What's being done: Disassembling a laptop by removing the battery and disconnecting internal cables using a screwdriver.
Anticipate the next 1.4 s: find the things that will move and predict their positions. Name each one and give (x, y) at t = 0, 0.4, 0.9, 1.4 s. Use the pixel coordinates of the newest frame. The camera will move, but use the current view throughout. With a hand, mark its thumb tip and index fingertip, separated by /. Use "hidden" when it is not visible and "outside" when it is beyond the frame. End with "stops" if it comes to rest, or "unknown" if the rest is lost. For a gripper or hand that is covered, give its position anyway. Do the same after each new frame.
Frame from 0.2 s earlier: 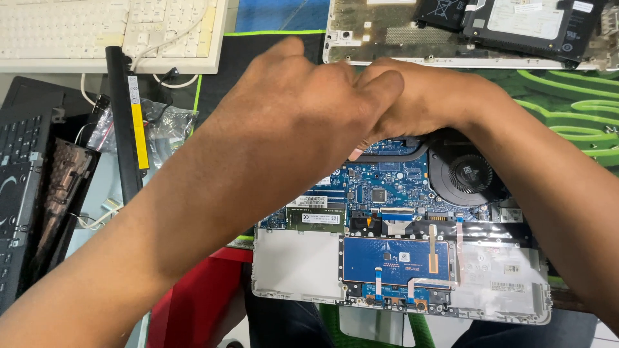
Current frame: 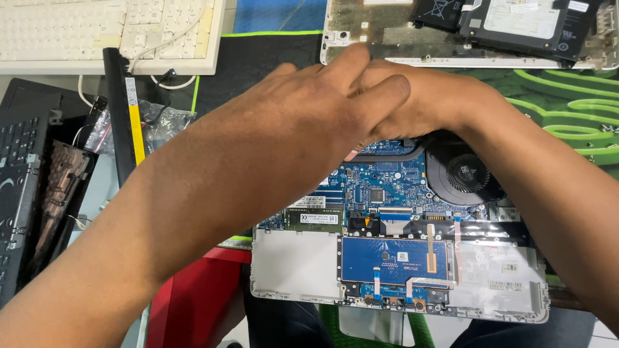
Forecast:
small green screwdriver: hidden (322, 127) (339, 164) hidden
left hand: (311, 115)/(370, 106) (304, 116)/(293, 113) (290, 146)/(304, 158) (284, 147)/(312, 167)
right hand: (346, 154)/(349, 144) (340, 144)/(337, 140) (336, 77)/(350, 88) (352, 153)/(342, 155)

